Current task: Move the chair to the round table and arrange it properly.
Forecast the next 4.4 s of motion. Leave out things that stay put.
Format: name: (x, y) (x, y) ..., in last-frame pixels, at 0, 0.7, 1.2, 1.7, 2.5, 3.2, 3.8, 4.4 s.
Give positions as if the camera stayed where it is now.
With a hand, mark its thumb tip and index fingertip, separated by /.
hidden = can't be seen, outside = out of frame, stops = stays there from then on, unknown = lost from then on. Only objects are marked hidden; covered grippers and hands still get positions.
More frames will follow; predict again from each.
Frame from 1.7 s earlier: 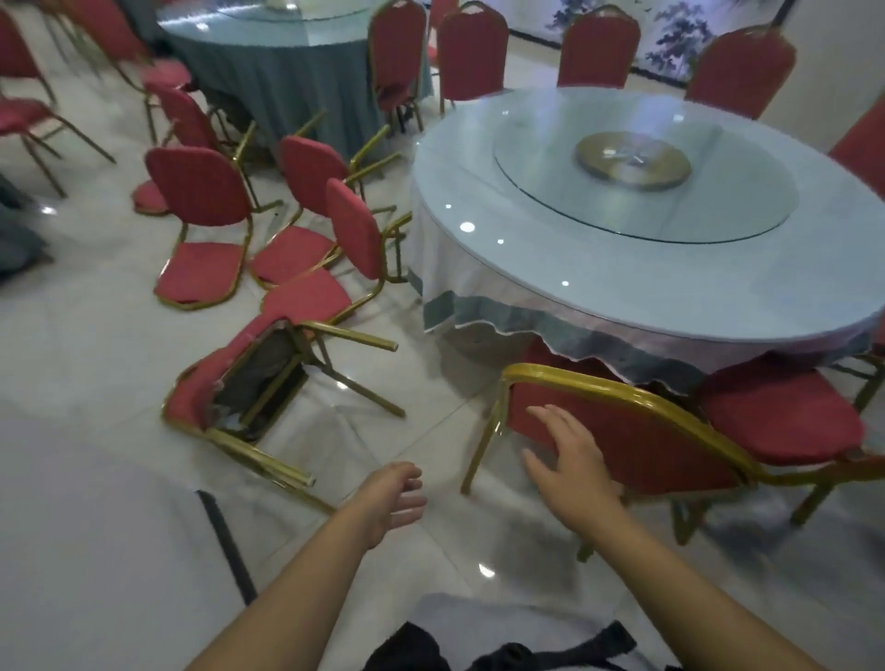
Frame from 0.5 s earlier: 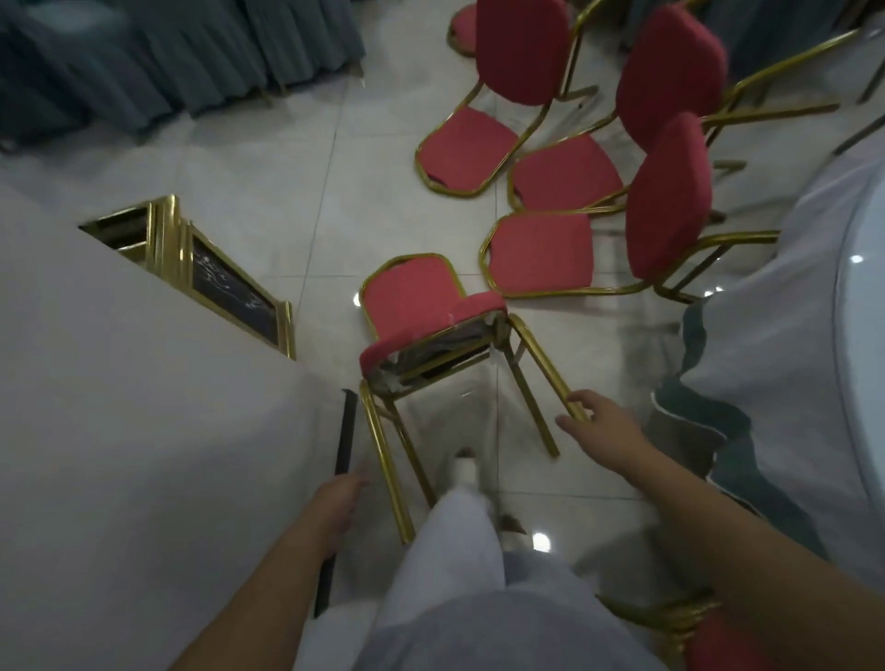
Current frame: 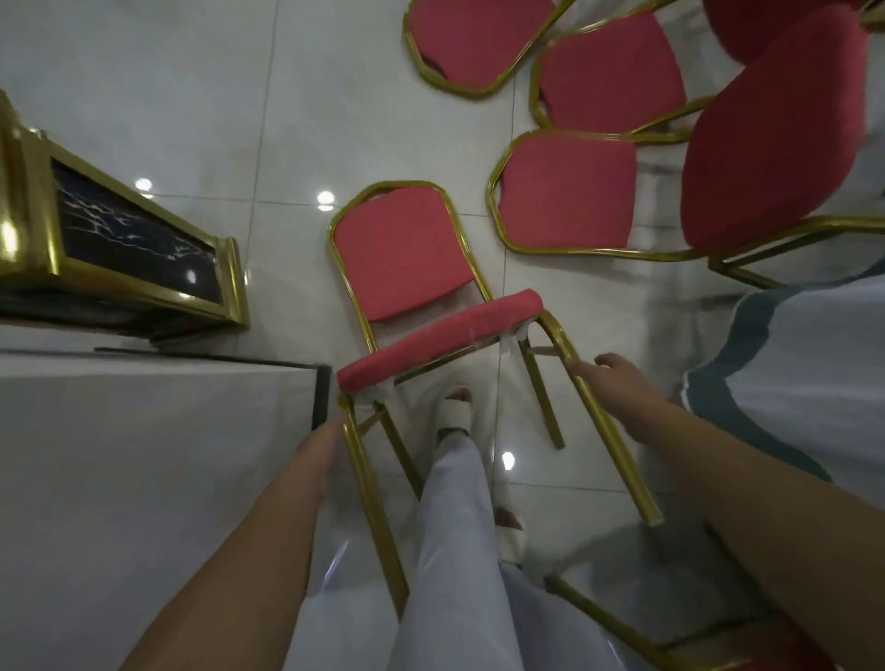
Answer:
red banquet chair with gold frame: (436, 335) (434, 332) (437, 309) (442, 273) (494, 512) (608, 645) (646, 537) (615, 462)
left hand: (359, 409)/(355, 433) (366, 361)/(367, 381) (354, 338)/(359, 350) (342, 328)/(344, 339) (363, 431)/(244, 386) (465, 332)/(422, 318) (535, 240)/(516, 213) (552, 226)/(516, 208)
right hand: (566, 355)/(595, 359) (497, 302)/(521, 313) (518, 273)/(528, 285) (555, 277)/(559, 289) (602, 588)/(604, 550) outside/(793, 254) outside outside

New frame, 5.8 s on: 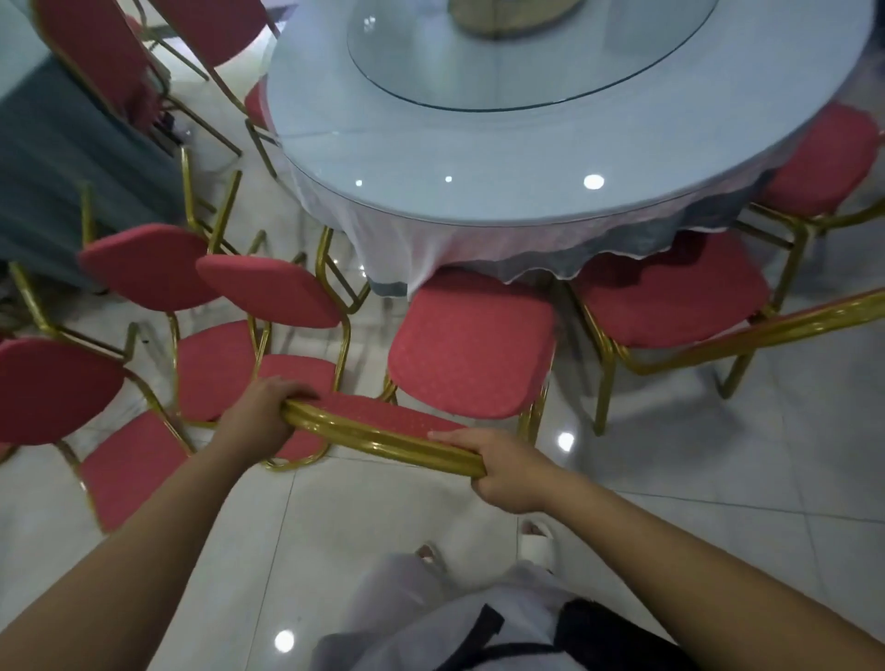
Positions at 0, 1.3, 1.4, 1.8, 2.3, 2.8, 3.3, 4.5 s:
red banquet chair with gold frame: (463, 367) (505, 309) stops
red banquet chair with gold frame: (277, 297) (277, 297) (277, 297) (277, 297) (277, 297) (306, 397) (260, 388) (233, 216)
left hand: (290, 416)/(318, 401) (232, 328)/(224, 292) (186, 373)/(183, 356) (79, 441)/(84, 437) (133, 419)/(141, 417) (237, 426)/(238, 435) (177, 421)/(180, 429) (71, 157)/(92, 173)
right hand: (477, 476)/(427, 429) (202, 313)/(209, 275) (185, 326)/(190, 297) (204, 357)/(229, 343) (233, 402)/(251, 406) (306, 417)/(322, 427) (253, 418)/(274, 425) (125, 247)/(136, 234)

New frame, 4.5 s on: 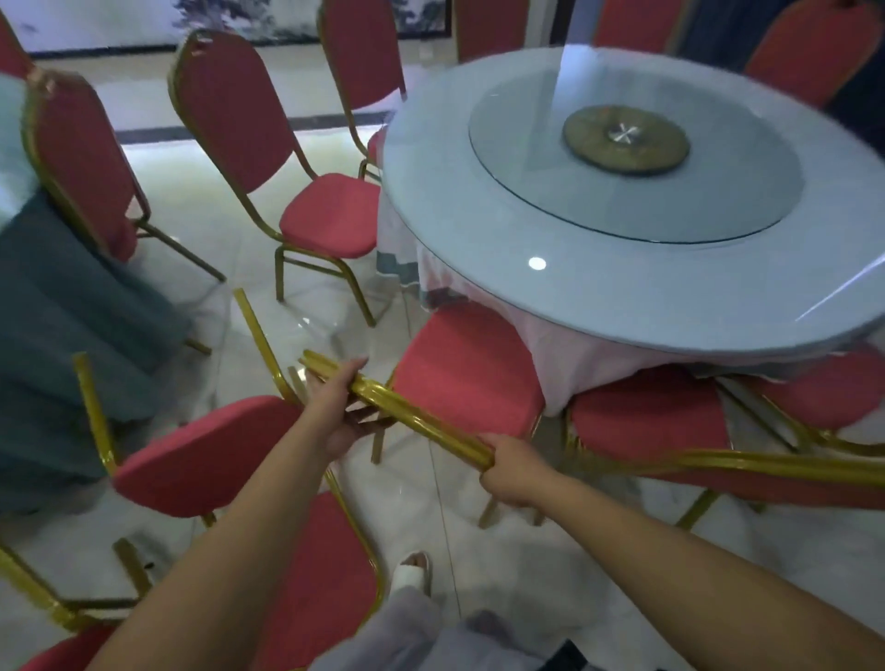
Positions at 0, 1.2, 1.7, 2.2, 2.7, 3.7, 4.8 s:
red banquet chair with gold frame: (456, 380) (451, 357) (441, 354) stops
red banquet chair with gold frame: (321, 208) (321, 208) (321, 208) (321, 208) (313, 194) (286, 97) hidden
left hand: (375, 361)/(363, 372) (342, 241)/(341, 264) (277, 241)/(280, 249) (247, 141)/(246, 141) (191, 67)/(183, 74) (301, 163)/(316, 174) (230, 324)/(233, 328)
right hand: (474, 476)/(459, 449) (356, 237)/(359, 237) (353, 200)/(353, 202) (342, 162)/(344, 161) (247, 143)/(249, 144) (293, 181)/(303, 184) (120, 302)/(109, 322)

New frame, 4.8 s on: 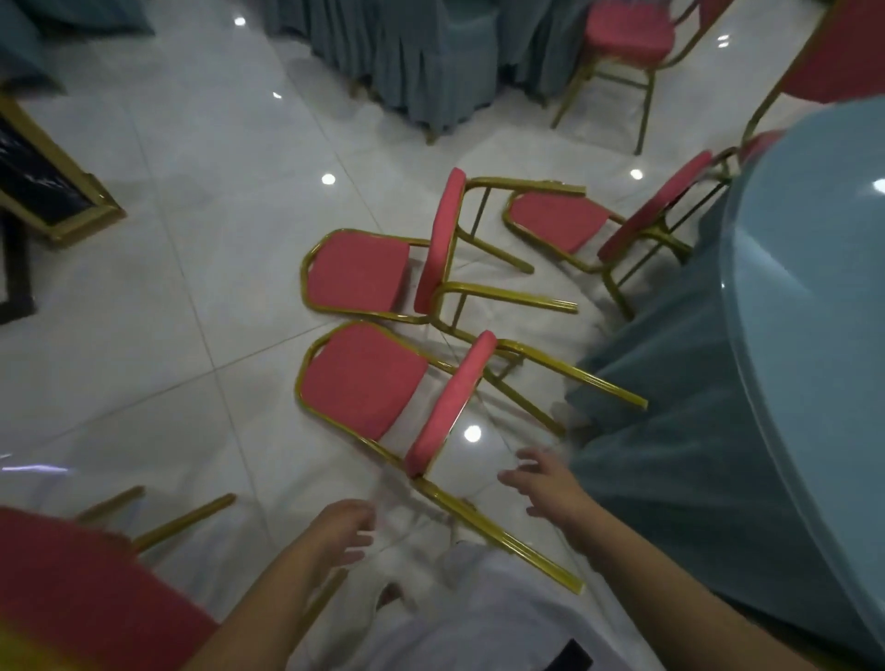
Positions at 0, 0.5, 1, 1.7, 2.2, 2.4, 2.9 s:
red banquet chair with gold frame: (445, 404) (445, 404) (430, 397) (446, 408) (558, 438) stops
left hand: (373, 515)/(377, 515) (400, 441)/(397, 464) (408, 434)/(421, 451) (462, 471)/(450, 480) (465, 542)/(459, 542) (380, 502)/(375, 498) (475, 369)/(480, 367)
right hand: (499, 474)/(512, 454) (441, 389)/(483, 398) (428, 396)/(445, 381) (504, 415)/(496, 400) (610, 449)/(618, 435) (604, 455)/(600, 443) (641, 298)/(639, 276)

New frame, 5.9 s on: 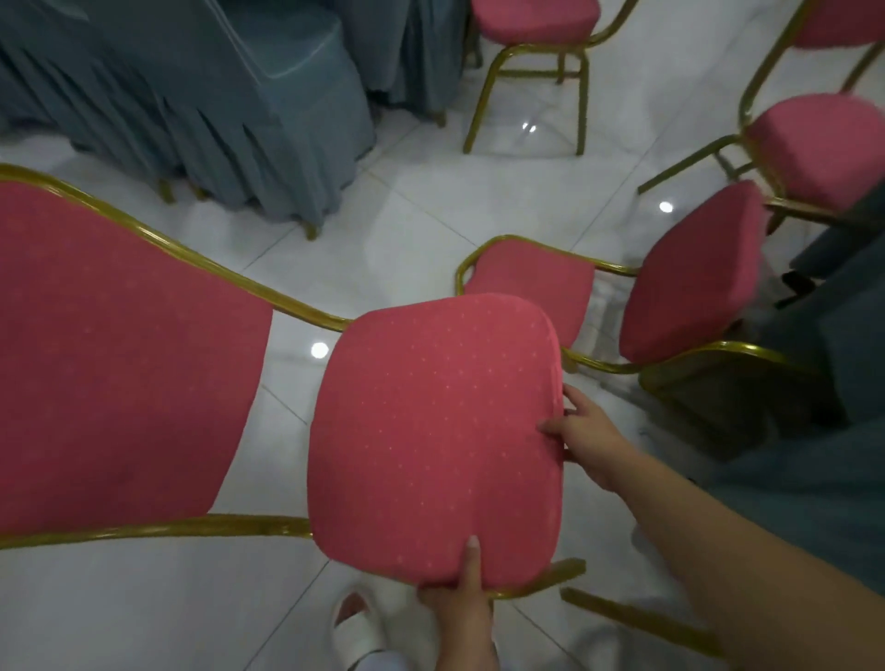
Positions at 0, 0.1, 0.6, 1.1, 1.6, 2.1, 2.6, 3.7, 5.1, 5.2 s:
red banquet chair with gold frame: (415, 436) (438, 426) (577, 499) (577, 499) (580, 444) (584, 421) stops
red banquet chair with gold frame: (684, 277) (684, 277) (684, 277) (684, 277) (684, 277) (684, 277) (684, 277) (684, 277) (738, 256) (737, 242)
left hand: (486, 529)/(445, 563) (510, 553)/(474, 568) (541, 589)/(519, 526) unknown
right hand: (542, 429)/(543, 386) (562, 435)/(566, 397) (687, 513)/(691, 439) (665, 207)/(646, 190) (247, 184)/(386, 174) outside outside/(504, 20) (520, 205)/(515, 237) (564, 165)/(534, 171) (603, 125)/(564, 139)

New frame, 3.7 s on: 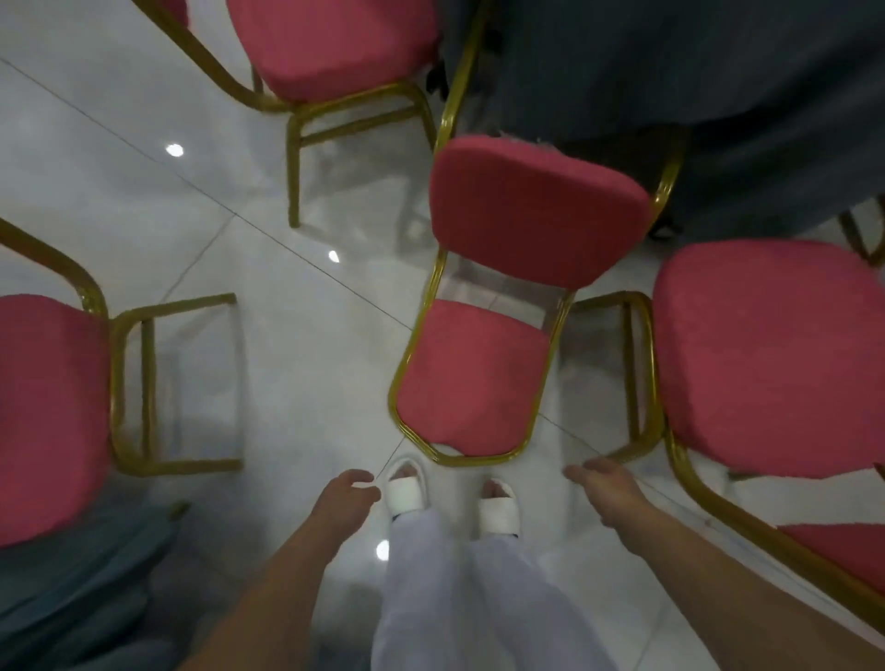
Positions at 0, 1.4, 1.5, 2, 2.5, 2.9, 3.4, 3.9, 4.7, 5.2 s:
red banquet chair with gold frame: (767, 367) (767, 367) (767, 367) (767, 367) (767, 367) (767, 367) (767, 367) outside outside outside
red banquet chair with gold frame: (532, 228) (543, 169) (550, 173) (558, 172) (552, 174) (511, 172) (511, 172) (511, 172) (511, 172) hidden
left hand: (375, 498)/(375, 485) (324, 388)/(302, 430) (306, 365)/(281, 396) outside outside outside outside outside outside unknown
right hand: (561, 469)/(582, 464) (566, 434)/(576, 478) (618, 417)/(615, 469) outside outside outside outside outside unknown

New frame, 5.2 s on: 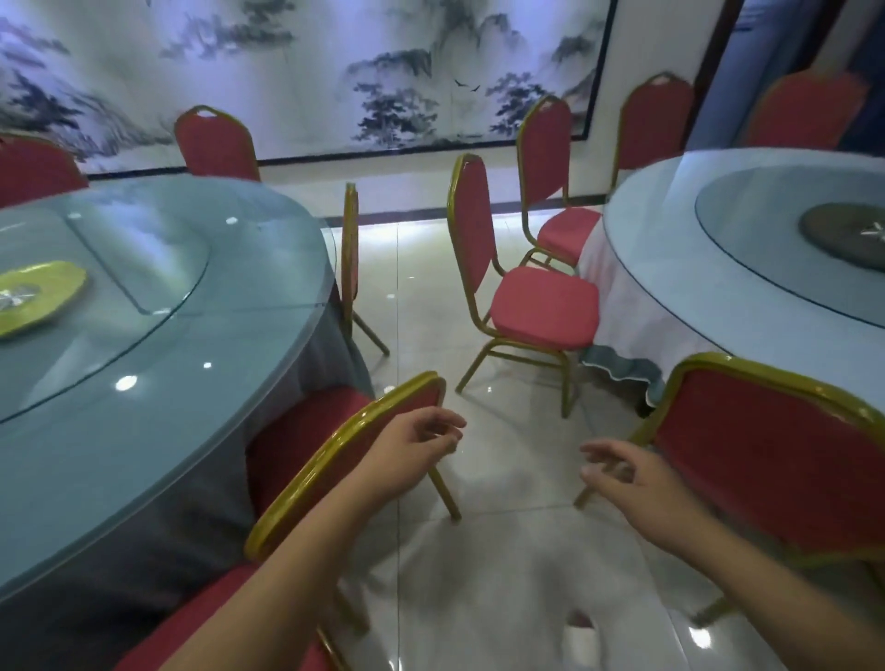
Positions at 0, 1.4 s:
left hand: (457, 437)/(467, 423) (364, 224)/(345, 205)
right hand: (578, 472)/(578, 453) (399, 172)/(397, 176)

